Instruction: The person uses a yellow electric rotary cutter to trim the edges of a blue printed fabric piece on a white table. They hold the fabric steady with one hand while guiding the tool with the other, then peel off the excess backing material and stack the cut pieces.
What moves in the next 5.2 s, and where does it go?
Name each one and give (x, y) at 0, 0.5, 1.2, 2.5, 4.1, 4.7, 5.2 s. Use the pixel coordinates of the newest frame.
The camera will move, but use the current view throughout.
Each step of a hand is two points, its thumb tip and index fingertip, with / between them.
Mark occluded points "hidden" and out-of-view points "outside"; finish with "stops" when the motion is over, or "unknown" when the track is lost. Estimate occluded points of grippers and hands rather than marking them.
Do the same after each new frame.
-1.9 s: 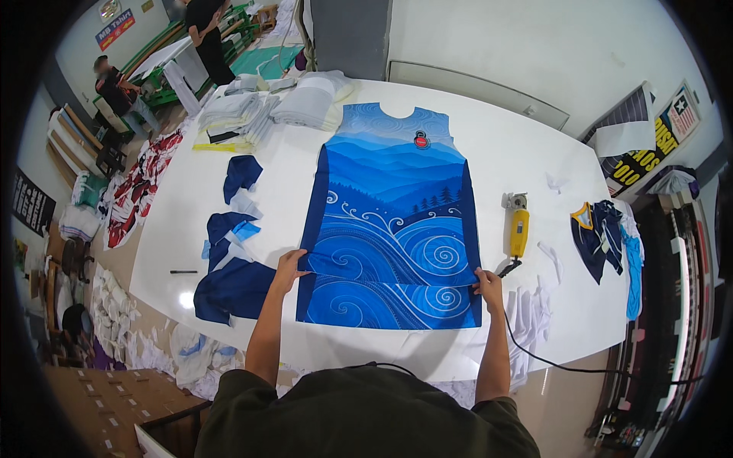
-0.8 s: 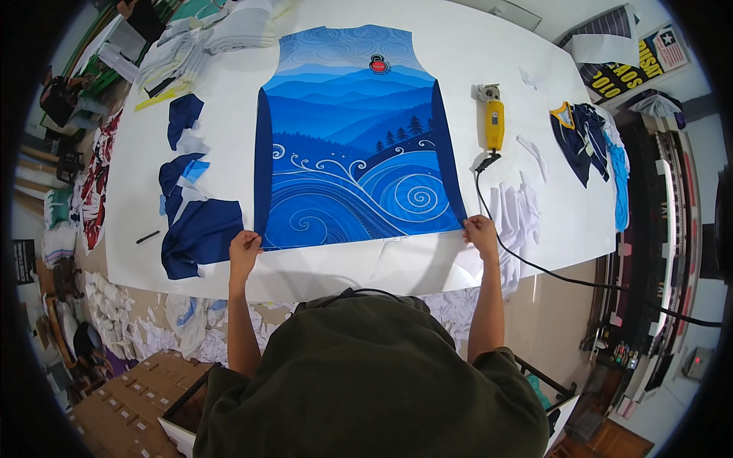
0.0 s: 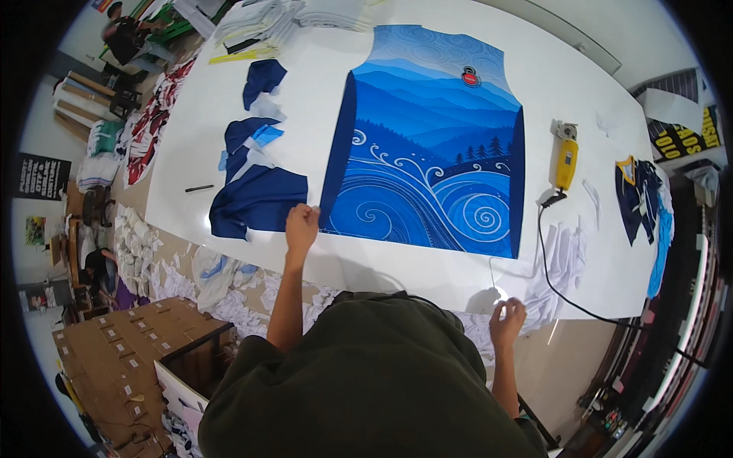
blue printed jersey front panel: (426, 149) (428, 141) (431, 144) (426, 147) (422, 153) (420, 145) (424, 120)
left hand: (317, 210)/(310, 212) (319, 216)/(313, 215) (321, 227)/(314, 219) (327, 226)/(318, 223) (316, 104)/(312, 108) (334, 72)/(331, 72) (333, 87)/(331, 84)
right hand: (501, 306)/(503, 303) (516, 240)/(519, 242) (517, 248)/(525, 244) (517, 253)/(521, 254) (540, 144)/(537, 148) (527, 106)/(525, 108) (525, 129)/(525, 121)

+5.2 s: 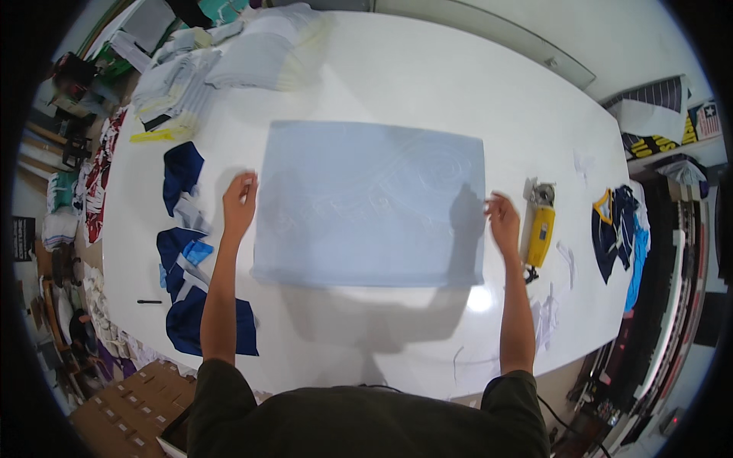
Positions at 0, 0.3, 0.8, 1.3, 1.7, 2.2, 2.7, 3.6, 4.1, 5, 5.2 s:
blue printed jersey front panel: (370, 206) (369, 206) (367, 251) (372, 303) (378, 269) (381, 253) (380, 275) (352, 234) (324, 102) (326, 161) (326, 161)
blue printed jersey back panel: hidden hidden hidden (371, 300) (377, 264) (381, 248) hidden hidden hidden hidden hidden
navy sleeve piece: (182, 176) (182, 176) (182, 176) (182, 176) (182, 176) (182, 176) (182, 176) (182, 176) (182, 176) (207, 227) (237, 308)
left hand: (255, 182)/(253, 175) (259, 286)/(263, 271) (207, 291)/(210, 283) (252, 224)/(251, 219) (266, 176)/(263, 177) (317, 176)/(307, 178) (389, 239)/(384, 226) (270, 205)/(272, 187) (275, 192)/(278, 174) (264, 262)/(264, 253) (275, 320)/(278, 312)
right hand: (493, 204)/(493, 192) (471, 292)/(471, 277) (527, 299)/(528, 293) (498, 237)/(496, 236) (522, 217)/(522, 216) (474, 214)/(476, 207) (393, 224)/(394, 218) (425, 141)/(417, 125) (450, 140)/(453, 117) (383, 317)/(383, 291) (310, 330)/(302, 300)

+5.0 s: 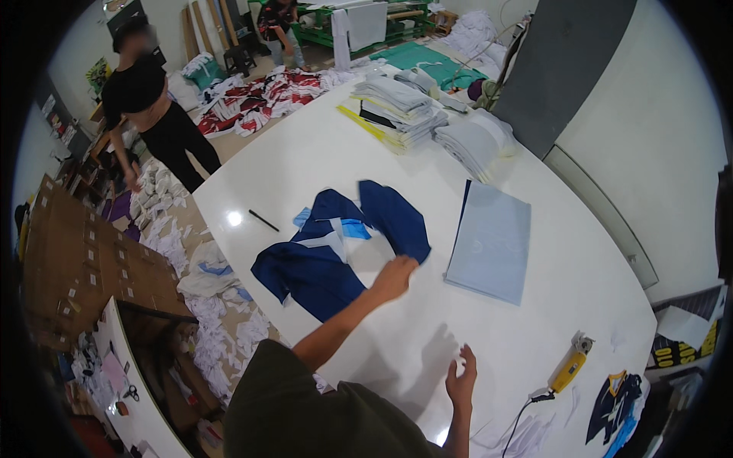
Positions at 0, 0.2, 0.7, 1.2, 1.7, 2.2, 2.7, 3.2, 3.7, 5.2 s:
navy sleeve piece: (396, 221) (412, 284) (395, 406) (389, 392) (385, 392) (427, 375) (442, 322) (436, 325) (434, 329) (449, 412)
navy sleeve piece: (309, 278) (309, 278) (309, 278) (309, 278) (309, 278) (309, 278) (309, 278) (309, 278) (309, 278) (295, 302)
left hand: (407, 274)/(414, 268) (419, 309)/(422, 306) (421, 365)/(421, 350) (418, 356)/(429, 349) (414, 378)/(414, 360) (394, 337)/(389, 326) (389, 304)/(387, 298) (377, 341)/(383, 325) (372, 349)/(377, 330) (338, 319)/(338, 316)
right hand: (453, 364)/(468, 345) (421, 335)/(439, 310) (428, 364)/(430, 360) (436, 368)/(449, 351) (445, 361)/(444, 362) (508, 336)/(504, 337) (539, 348)/(539, 344) (486, 366)/(490, 359) (470, 368)/(480, 357) (431, 374)/(442, 359)

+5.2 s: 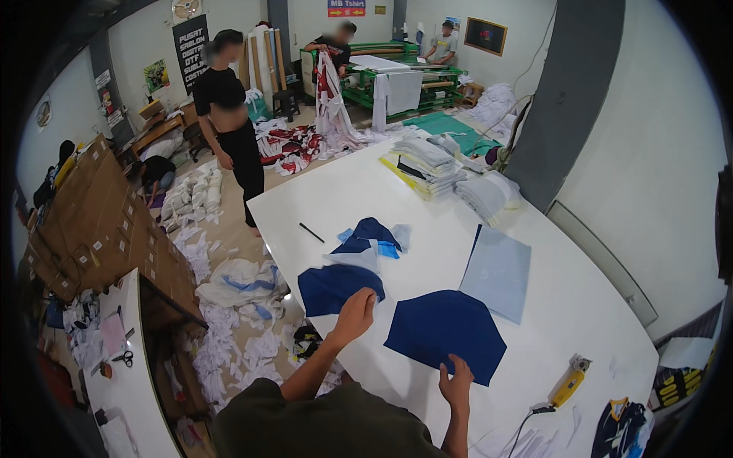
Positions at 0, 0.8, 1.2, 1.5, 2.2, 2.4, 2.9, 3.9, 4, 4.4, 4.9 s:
navy sleeve piece: (338, 286) (410, 371) (422, 374) (431, 386) (439, 396) (437, 396) (482, 339) (464, 402) (464, 402) (482, 401) (490, 401)
left hand: (373, 297)/(374, 296) (428, 338)/(416, 332) (430, 344)/(424, 336) (439, 345)/(431, 343) (448, 358)/(440, 356) (450, 359)/(441, 356) (471, 284)/(466, 284) (463, 389)/(463, 384) (462, 388)/(461, 383) (458, 408)/(452, 394) (419, 382)/(425, 375)
right hand: (441, 368)/(451, 356) (451, 368)/(450, 363) (473, 376)/(470, 374) (464, 391)/(467, 385) (480, 390)/(480, 387) (469, 398)/(475, 390) (528, 342)/(528, 333) (491, 382)/(490, 384) (497, 379)/(494, 385) (529, 385)/(528, 385) (559, 392)/(560, 387)

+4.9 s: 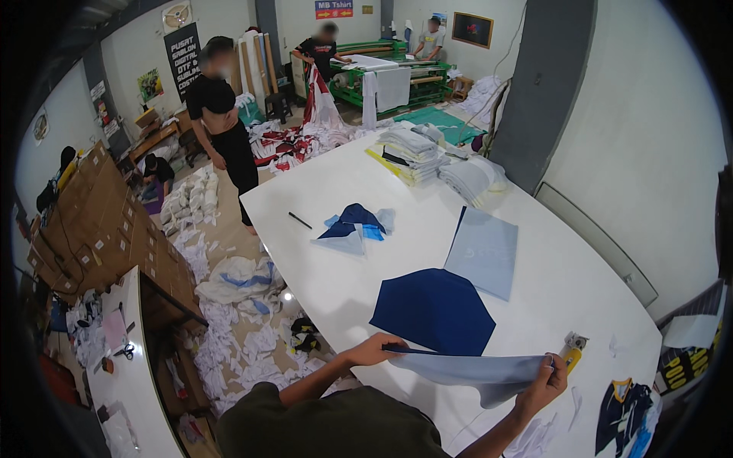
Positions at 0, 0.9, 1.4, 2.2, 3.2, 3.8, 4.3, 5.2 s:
navy sleeve piece: (472, 372) (438, 329) (448, 289) (439, 306) (438, 309) (436, 313) stops
left hand: (403, 356)/(408, 349) (386, 282)/(374, 287) (378, 278)/(385, 279) (377, 311)/(377, 309) (373, 310)/(368, 308) (367, 314)/(364, 312) (371, 320)/(366, 318) (364, 324)/(365, 322)
right hand: (546, 362)/(547, 357) (515, 314)/(513, 315) (519, 317)/(508, 317) (480, 350)/(479, 350) (481, 354)/(482, 353) (477, 359)/(479, 359) (481, 359)/(485, 359) (476, 374)/(479, 372)

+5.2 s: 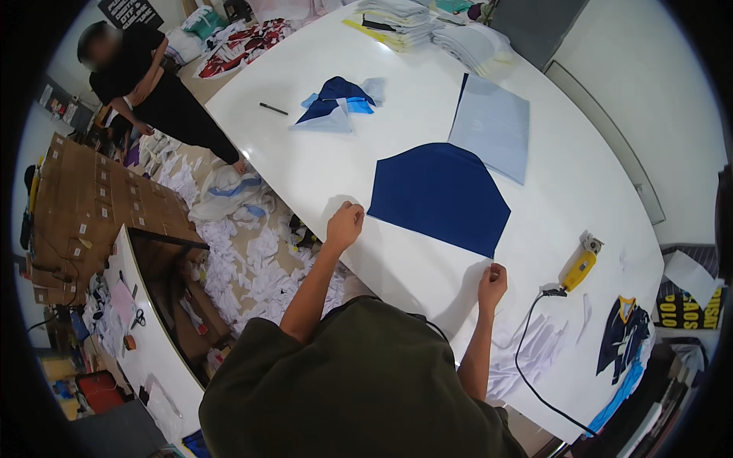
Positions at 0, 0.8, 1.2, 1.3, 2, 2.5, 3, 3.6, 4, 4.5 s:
left hand: (360, 215)/(360, 212) (358, 238)/(347, 218) (351, 239)/(342, 221) (347, 233)/(341, 217) (362, 216)/(363, 214) (361, 216)/(360, 213) (359, 214)/(358, 212) (364, 211)/(359, 211) (362, 207)/(355, 208) (355, 208)/(349, 208)
right hand: (489, 268)/(492, 265) (491, 264)/(499, 255) (478, 272)/(490, 264) (476, 273)/(488, 265) (475, 272)/(487, 265) (462, 257)/(475, 246) (444, 247)/(453, 234) (440, 249)/(450, 233) (436, 253)/(445, 238) (436, 253)/(444, 241)

